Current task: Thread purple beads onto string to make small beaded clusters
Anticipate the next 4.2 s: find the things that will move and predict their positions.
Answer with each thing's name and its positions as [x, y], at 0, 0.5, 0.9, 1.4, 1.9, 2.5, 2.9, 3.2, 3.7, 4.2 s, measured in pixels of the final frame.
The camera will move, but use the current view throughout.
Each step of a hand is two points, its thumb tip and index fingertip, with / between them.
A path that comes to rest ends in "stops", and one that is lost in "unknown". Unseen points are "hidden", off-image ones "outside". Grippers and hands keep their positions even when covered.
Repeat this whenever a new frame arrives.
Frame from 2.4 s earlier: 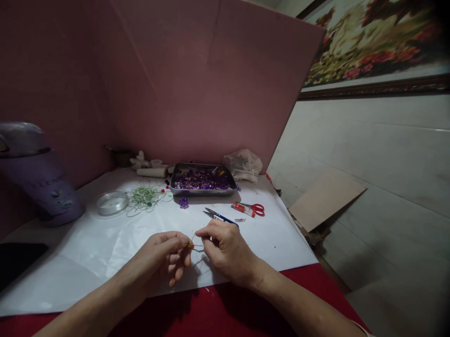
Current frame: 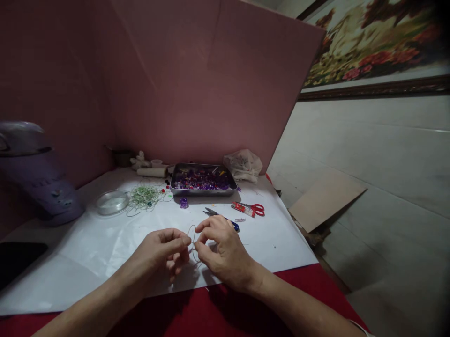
thin orange string: [193, 241] [193, 241] [194, 245] [195, 245] [198, 249] [200, 247] [189, 242] [186, 242] [186, 244] [192, 252]
left hand: [192, 236]/[188, 247] [194, 237]/[187, 249] [197, 240]/[188, 254] [192, 235]/[194, 249] [197, 242]/[198, 252] [195, 237]/[195, 250] [182, 227]/[182, 233] [181, 228]/[177, 238] [185, 223]/[183, 235] [193, 231]/[188, 244]
right hand: [199, 242]/[200, 250] [200, 247]/[201, 256] [203, 242]/[189, 233] [202, 237]/[194, 242] [202, 236]/[196, 240] [206, 233]/[199, 233] [194, 251]/[198, 257] [193, 255]/[196, 262] [194, 249]/[191, 251] [191, 235]/[195, 242]

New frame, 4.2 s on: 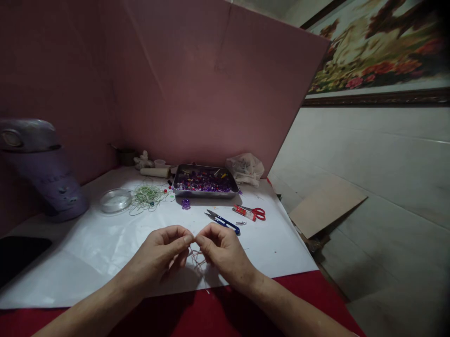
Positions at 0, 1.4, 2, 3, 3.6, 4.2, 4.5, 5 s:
thin orange string: [195, 253] [197, 246] [196, 241] [194, 246] [193, 248] [194, 242] [195, 244] [194, 226]
left hand: [197, 232]/[191, 245] [201, 238]/[192, 252] [197, 240]/[194, 245] [196, 243]/[190, 255] [195, 250]/[188, 258] [196, 242]/[196, 246] [197, 242]/[191, 253] [191, 233]/[183, 244]
right hand: [194, 236]/[198, 243] [200, 254]/[199, 250] [206, 245]/[195, 242] [207, 250]/[188, 248] [208, 256]/[188, 257] [210, 245]/[193, 245] [208, 248]/[191, 248] [210, 232]/[201, 227]

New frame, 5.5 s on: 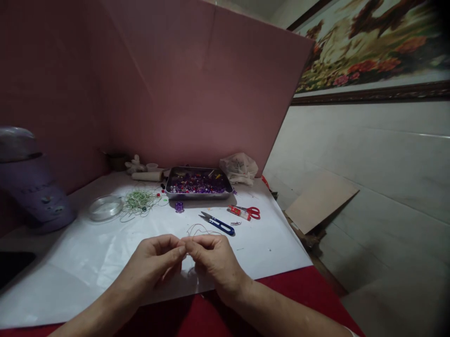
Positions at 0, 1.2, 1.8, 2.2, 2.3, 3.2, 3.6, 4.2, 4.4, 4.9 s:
thin orange string: [195, 230] [215, 256] [185, 251] [186, 246] [186, 246] [201, 233] [206, 225] [200, 234] stops
purple beaded cluster: [179, 207] [179, 207] [179, 207] [179, 207] [179, 207] [180, 207] [180, 211] [179, 227] [182, 230] [184, 227]
left hand: [192, 245]/[184, 259] [197, 288]/[196, 305] [188, 245]/[186, 249] [179, 229]/[182, 247] [182, 233]/[179, 253] [180, 210]/[186, 206] [189, 212]/[185, 204] [183, 234]/[179, 218] stops
right hand: [183, 242]/[180, 255] [224, 200]/[220, 206] [189, 254]/[196, 274] [192, 249]/[190, 261] [192, 249]/[190, 262] [202, 234]/[200, 244] [208, 230]/[206, 238] [204, 241]/[203, 249] stops

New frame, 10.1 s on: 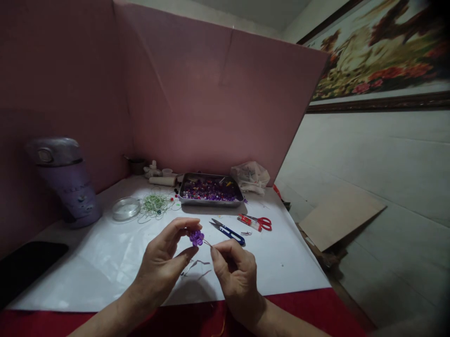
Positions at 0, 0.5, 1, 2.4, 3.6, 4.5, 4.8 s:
purple beaded cluster: [196, 238] [192, 235] [192, 240] [193, 229] [197, 231] [202, 236] [200, 235]
left hand: [198, 245]/[198, 224] [200, 242]/[199, 224] [203, 246]/[199, 233] [195, 238]/[191, 223] [198, 232]/[195, 229] [205, 240]/[199, 231] [203, 237]/[197, 232]

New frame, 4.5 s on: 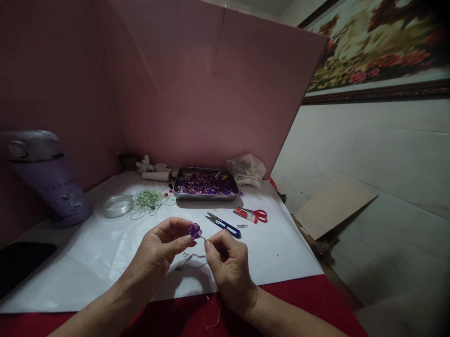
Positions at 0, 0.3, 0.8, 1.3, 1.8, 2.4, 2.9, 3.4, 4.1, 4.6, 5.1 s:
purple beaded cluster: [195, 231] [193, 230] [194, 232] [195, 234] [189, 229] [190, 241] [191, 245] [192, 246] [193, 242] [193, 243] [192, 247]
left hand: [197, 235]/[192, 226] [195, 232]/[189, 227] [197, 234]/[191, 229] [197, 236]/[192, 230] [191, 228]/[186, 227] [197, 233]/[198, 234] [199, 235]/[199, 238] [199, 237]/[201, 239] [197, 232]/[198, 238] stops
right hand: [207, 244]/[209, 255] [205, 245]/[207, 257] [204, 245]/[204, 253] [203, 248]/[202, 256] [204, 247]/[206, 257] [202, 245]/[201, 252] [205, 241]/[205, 248] [204, 243]/[202, 251] [200, 238]/[196, 251] [201, 235]/[204, 246] [199, 239]/[201, 249]

